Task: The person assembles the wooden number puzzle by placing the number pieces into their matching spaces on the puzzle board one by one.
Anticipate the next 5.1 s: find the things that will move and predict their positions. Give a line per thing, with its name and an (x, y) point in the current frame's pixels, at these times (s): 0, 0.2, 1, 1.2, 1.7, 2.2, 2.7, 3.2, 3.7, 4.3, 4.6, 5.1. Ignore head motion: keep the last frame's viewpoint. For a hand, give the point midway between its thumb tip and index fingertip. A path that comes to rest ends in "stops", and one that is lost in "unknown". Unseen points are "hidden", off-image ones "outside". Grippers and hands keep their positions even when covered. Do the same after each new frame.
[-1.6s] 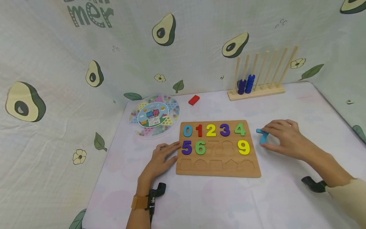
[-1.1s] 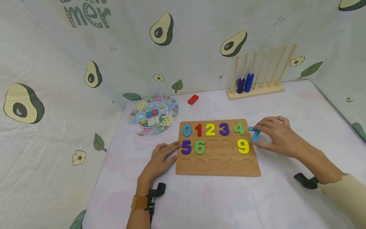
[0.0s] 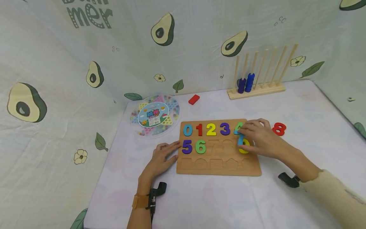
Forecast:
light blue number 7 piece: (240, 137) (236, 138) (224, 141) (221, 143) (216, 144) stops
right hand: (241, 141) (237, 142) (225, 145) (221, 146) (216, 148) (213, 149) (221, 145) (237, 140) (253, 135) (269, 129) (276, 128) (282, 129)

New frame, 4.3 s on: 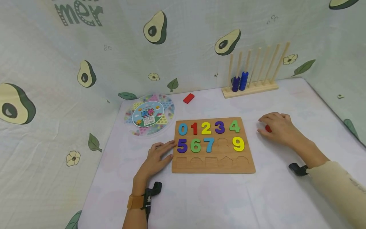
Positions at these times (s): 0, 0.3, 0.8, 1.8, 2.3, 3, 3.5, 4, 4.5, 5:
red number 8 piece: (269, 128) (271, 126) (272, 126) (264, 131) (256, 133) (250, 134) (242, 137) (236, 140) (229, 143) (224, 144)
right hand: (263, 127) (269, 126) (275, 127) (266, 133) (259, 136) (252, 137) (245, 140) (238, 142) (231, 144) (226, 146)

